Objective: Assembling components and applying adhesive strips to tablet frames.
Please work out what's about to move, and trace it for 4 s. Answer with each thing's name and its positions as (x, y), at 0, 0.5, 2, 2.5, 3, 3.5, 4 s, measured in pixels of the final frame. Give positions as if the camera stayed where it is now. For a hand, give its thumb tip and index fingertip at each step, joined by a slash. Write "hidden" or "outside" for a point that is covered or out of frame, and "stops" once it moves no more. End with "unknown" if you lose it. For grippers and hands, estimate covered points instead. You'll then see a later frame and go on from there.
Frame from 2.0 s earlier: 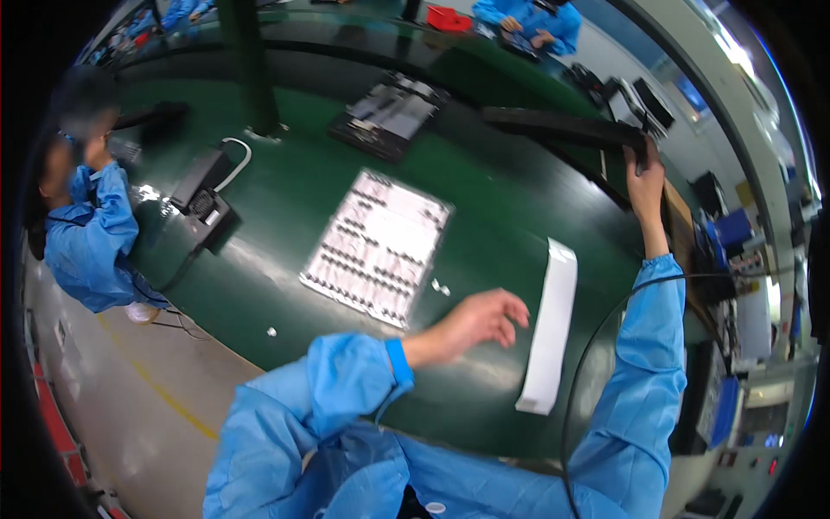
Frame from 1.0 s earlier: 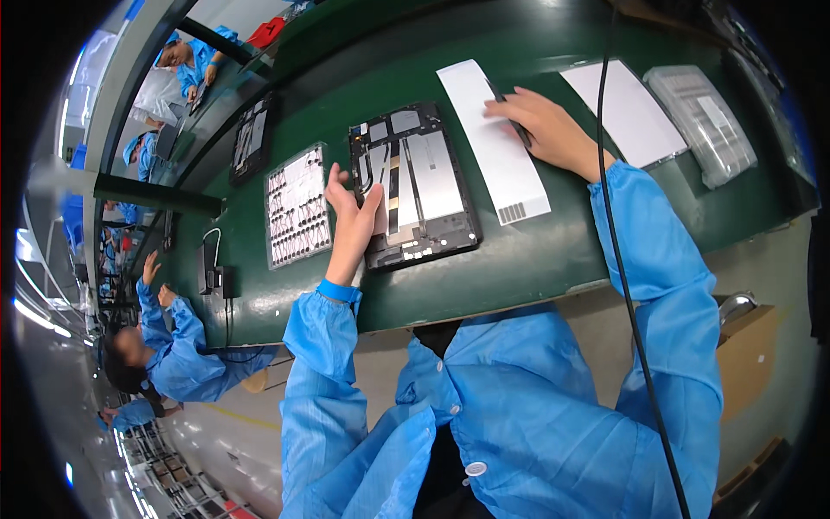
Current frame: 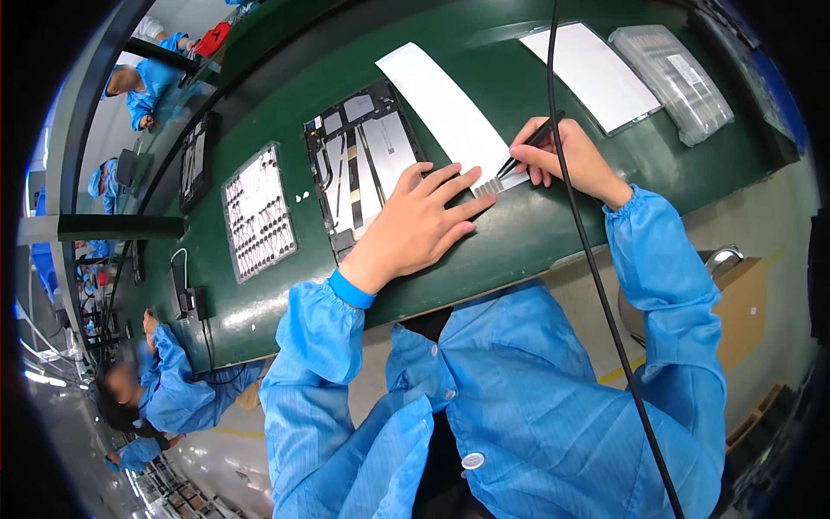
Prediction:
black tablet frame with silver panels: (363, 162) (363, 162) (371, 197) (377, 198) (376, 205) (362, 189) (362, 189)
black tweezers: (530, 144) (547, 121) (349, 99) (343, 99) (425, 94) (521, 136) (548, 158)
left hand: (471, 223)/(494, 197) (452, 208)/(487, 172) (318, 166)/(316, 148) (318, 174)/(330, 154) (315, 179)/(330, 159) (452, 193)/(473, 176) (470, 187)/(490, 170)
right hand: (513, 149)/(516, 151) (536, 109)/(529, 118) (329, 104)/(347, 110) (325, 108)/(342, 113) (411, 96)/(415, 99) (522, 127)/(522, 129) (533, 156)/(535, 155)

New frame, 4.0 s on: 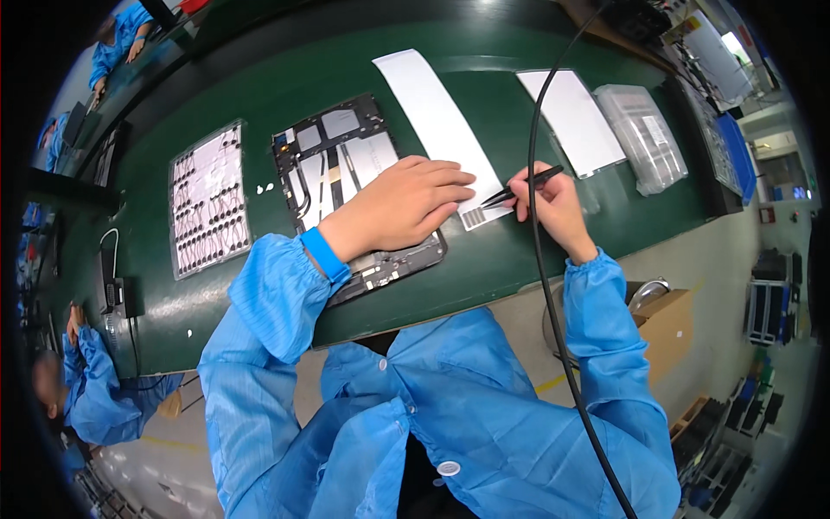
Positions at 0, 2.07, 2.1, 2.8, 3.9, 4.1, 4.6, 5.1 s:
black tablet frame with silver panels: (350, 182) (363, 194) (362, 193) (355, 200) stops
black tweezers: (523, 187) (402, 68) (403, 68) (316, 83) (234, 136) (232, 140) (229, 146) (229, 153)
small black wired component: hidden hidden hidden hidden (208, 157) (210, 162) (209, 164) (191, 159)
left hand: (449, 203)/(468, 190) (355, 137)/(361, 121) (355, 137)/(361, 121) (226, 130)/(225, 134) (209, 159)/(208, 156) (214, 163)/(215, 159) (213, 164)/(215, 162) (185, 161)/(188, 160)
right hand: (510, 183)/(509, 182) (380, 70)/(381, 73) (384, 67)/(384, 70) (295, 90)/(284, 92) (208, 153)/(219, 150) (208, 163)/(219, 150) (209, 163)/(216, 153) (212, 165)/(216, 156)

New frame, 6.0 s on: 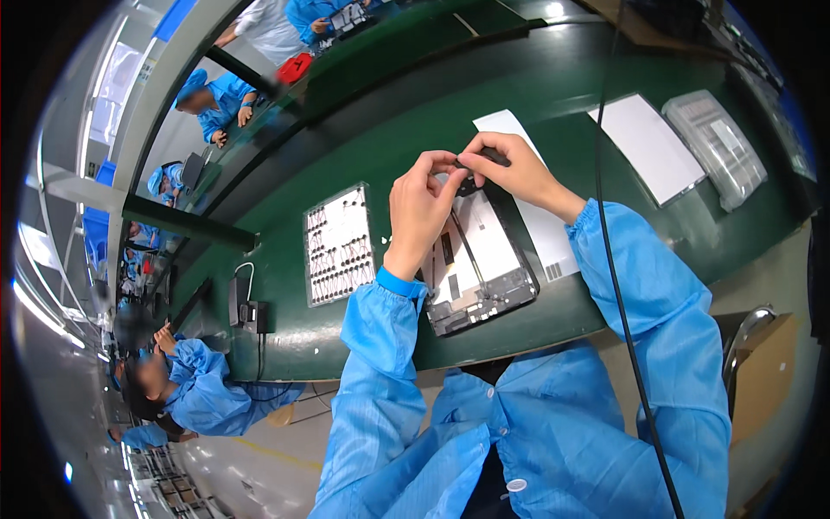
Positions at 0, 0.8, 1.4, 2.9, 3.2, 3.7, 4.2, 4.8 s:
black tablet frame with silver panels: (473, 257) (471, 251) (472, 253) (331, 132) (305, 160) stops
black tablet frame with silver panels: hidden (355, 67) (355, 67) (355, 67) (355, 67) (353, 69) (368, 67) (487, 243)
black tweezers: (492, 154) (495, 156) (483, 163) hidden hidden hidden hidden (480, 116)
small black wired component: (459, 165) (469, 178) (463, 186) hidden hidden hidden hidden hidden
left hand: (457, 167)/(452, 160) (464, 187)/(458, 190) (460, 191)/(453, 189) (432, 212)/(422, 191) (432, 219)/(430, 198) (450, 228)/(448, 223) (457, 233)/(443, 256) (423, 217)/(478, 201)
right hand: (462, 155)/(463, 162) (476, 171)/(487, 163) (466, 180)/(476, 165) (391, 87)/(404, 73) (378, 88)/(377, 81) (388, 71)/(369, 66) (384, 40)/(369, 30) (503, 141)/(498, 129)

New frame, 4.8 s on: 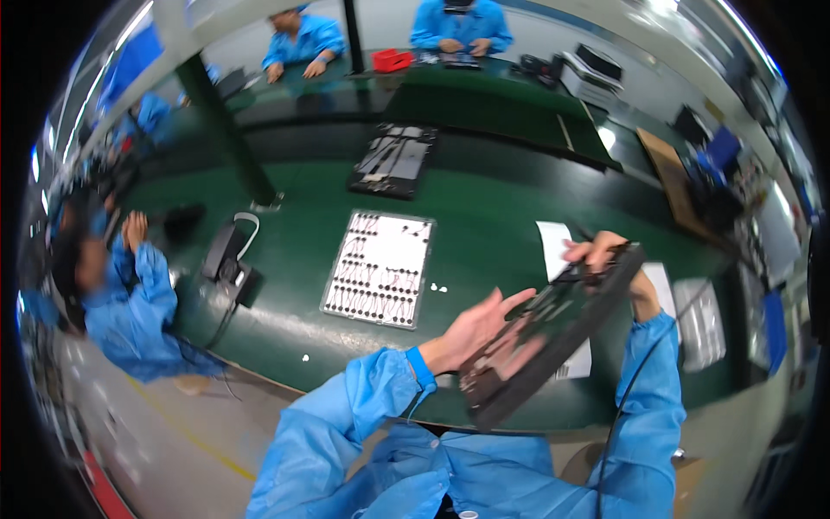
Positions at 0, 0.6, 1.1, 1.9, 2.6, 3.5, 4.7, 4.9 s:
black tablet frame with silver panels: (551, 337) (507, 315) (545, 321) (545, 321) (545, 321) (519, 323) (545, 326) (545, 326)
black tweezers: (586, 239) (578, 279) (605, 323) (595, 343) (560, 244) (527, 234) (597, 351) (596, 349)
left hand: (494, 287)/(533, 294) (470, 305)/(453, 266) (547, 383)/(563, 368) (550, 382)/(568, 366) (525, 315)/(535, 296) (495, 278)/(495, 253) (556, 351)/(572, 352) (555, 348)/(571, 349)
right hand: (594, 268)/(591, 255) (566, 293)/(567, 274) (597, 315)/(591, 317) (585, 342)/(583, 345) (556, 237)/(549, 246) (513, 227)/(514, 239) (587, 350)/(585, 352) (586, 347)/(584, 351)

